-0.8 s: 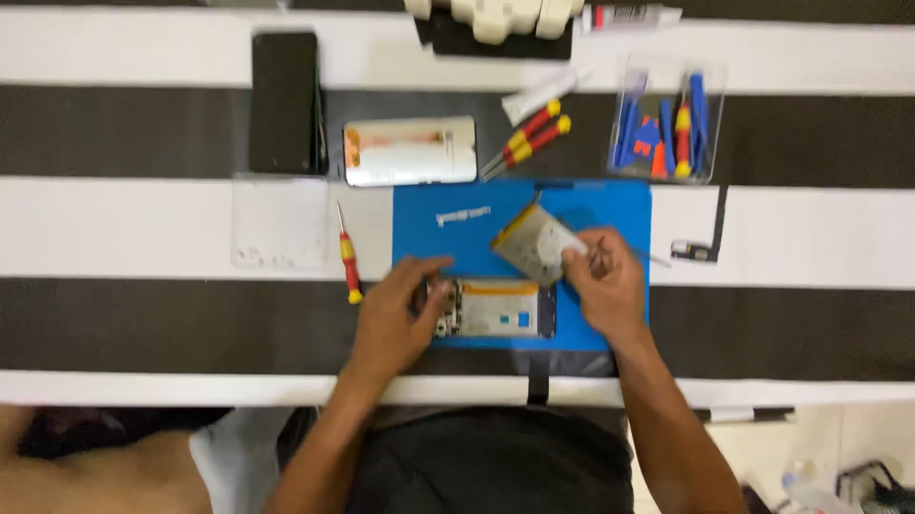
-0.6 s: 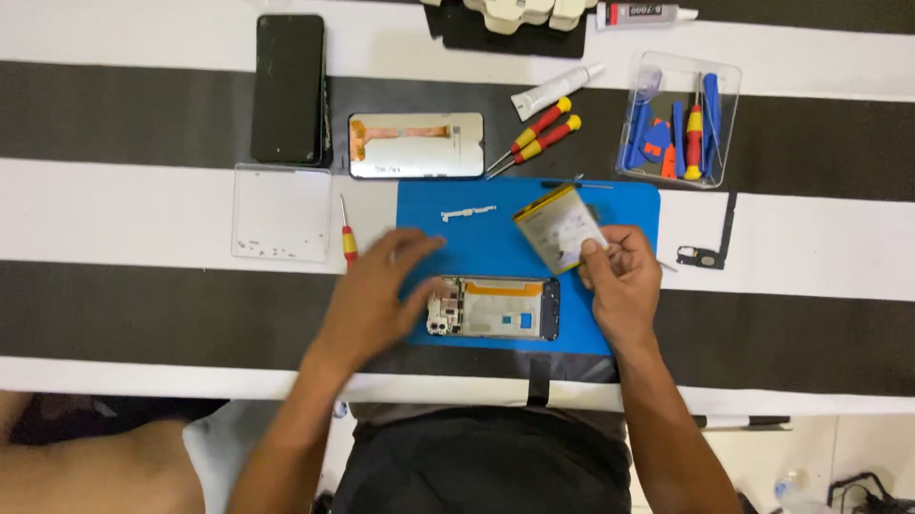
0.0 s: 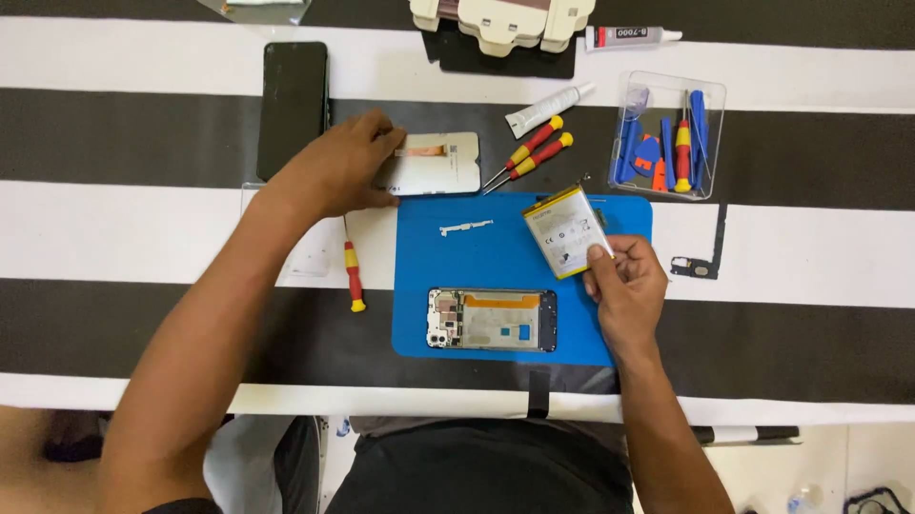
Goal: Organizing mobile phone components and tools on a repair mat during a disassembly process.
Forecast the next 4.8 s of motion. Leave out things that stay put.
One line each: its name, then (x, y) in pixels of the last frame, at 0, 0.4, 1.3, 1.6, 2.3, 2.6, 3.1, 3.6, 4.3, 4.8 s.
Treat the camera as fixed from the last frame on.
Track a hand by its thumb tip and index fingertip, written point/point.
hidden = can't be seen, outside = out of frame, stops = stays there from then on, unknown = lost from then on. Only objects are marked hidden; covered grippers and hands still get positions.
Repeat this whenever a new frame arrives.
white phone battery with yellow edges: (568, 231) (570, 231) (584, 225) (597, 212) (441, 94) (436, 108) stops
silver-backed display panel with orange flex cable: (415, 164) (417, 191) (440, 166) (424, 169) stops
black phone screen: (293, 110) (293, 110) (293, 110) (293, 110) (292, 115) (292, 113) (291, 108) (288, 99) (285, 102) (276, 93)
left hand: (391, 209)/(399, 142) (385, 224)/(400, 163) (413, 191)/(421, 155) (409, 206)/(408, 131) (331, 141)/(254, 102) (331, 144)/(254, 103) (324, 145)/(246, 99) (318, 146)/(233, 88) (320, 144)/(237, 93) (312, 134)/(238, 100)
right hand: (595, 247)/(596, 244) (596, 246)/(595, 243) (610, 243)/(610, 242) (632, 226)/(635, 221) (471, 73)/(468, 72) (458, 87)/(459, 78) (525, 255)/(520, 223) (528, 360)/(516, 297) (522, 359)/(513, 299) (525, 353)/(511, 297)

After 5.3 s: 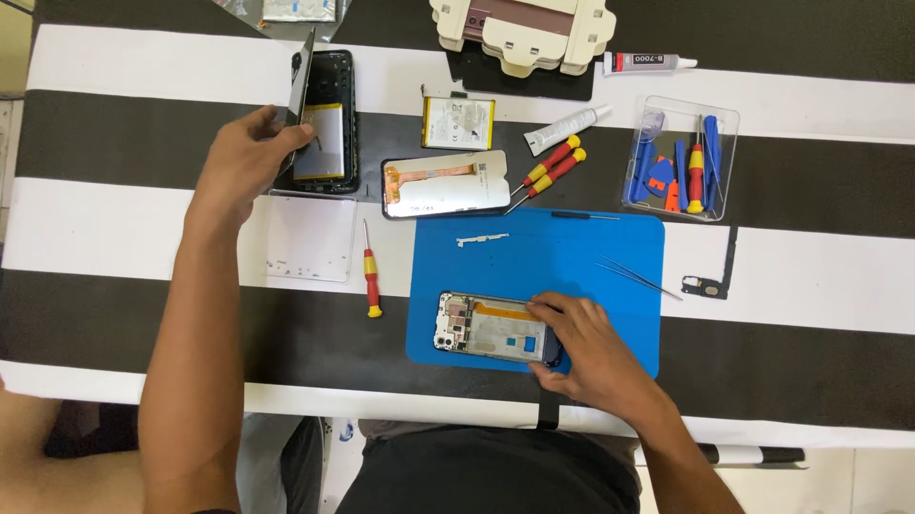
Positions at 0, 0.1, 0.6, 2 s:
black phone screen: (297, 97) (299, 102) (323, 113) (267, 92)
left hand: (314, 126)/(269, 115) (319, 127)/(272, 114) (351, 155)/(285, 109) (304, 129)/(218, 86)

